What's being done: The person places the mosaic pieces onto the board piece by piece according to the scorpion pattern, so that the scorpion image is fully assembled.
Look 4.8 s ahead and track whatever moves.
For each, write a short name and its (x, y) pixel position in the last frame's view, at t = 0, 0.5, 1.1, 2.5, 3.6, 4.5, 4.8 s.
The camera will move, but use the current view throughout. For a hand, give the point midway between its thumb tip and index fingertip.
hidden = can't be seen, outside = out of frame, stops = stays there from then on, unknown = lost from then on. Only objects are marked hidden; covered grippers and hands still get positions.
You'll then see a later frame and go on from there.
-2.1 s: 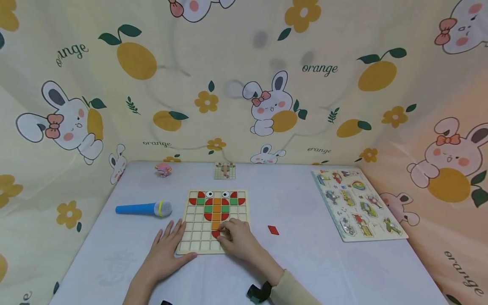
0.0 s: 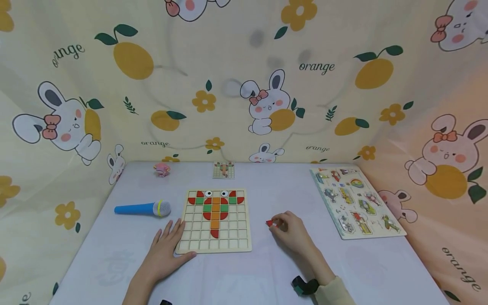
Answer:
red triangle mosaic piece: (269, 223) (244, 217) (223, 234) stops
red triangle mosaic piece: (275, 229) (275, 229) (275, 229) (275, 229) (275, 229) (271, 225) (240, 234)
right hand: (275, 224) (250, 218) (228, 235) (228, 234) (281, 229) (274, 227) (246, 235)

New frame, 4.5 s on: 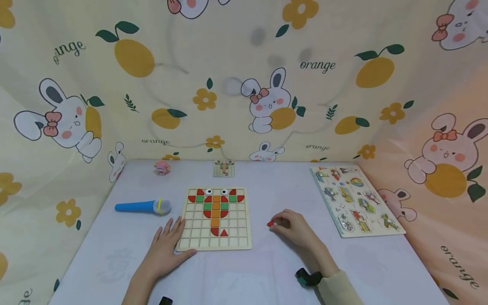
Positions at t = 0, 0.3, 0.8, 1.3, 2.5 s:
red triangle mosaic piece: (271, 224) (240, 232) (229, 238) (227, 241) (223, 241)
right hand: (274, 225) (246, 233) (233, 241) (232, 242) (229, 240)

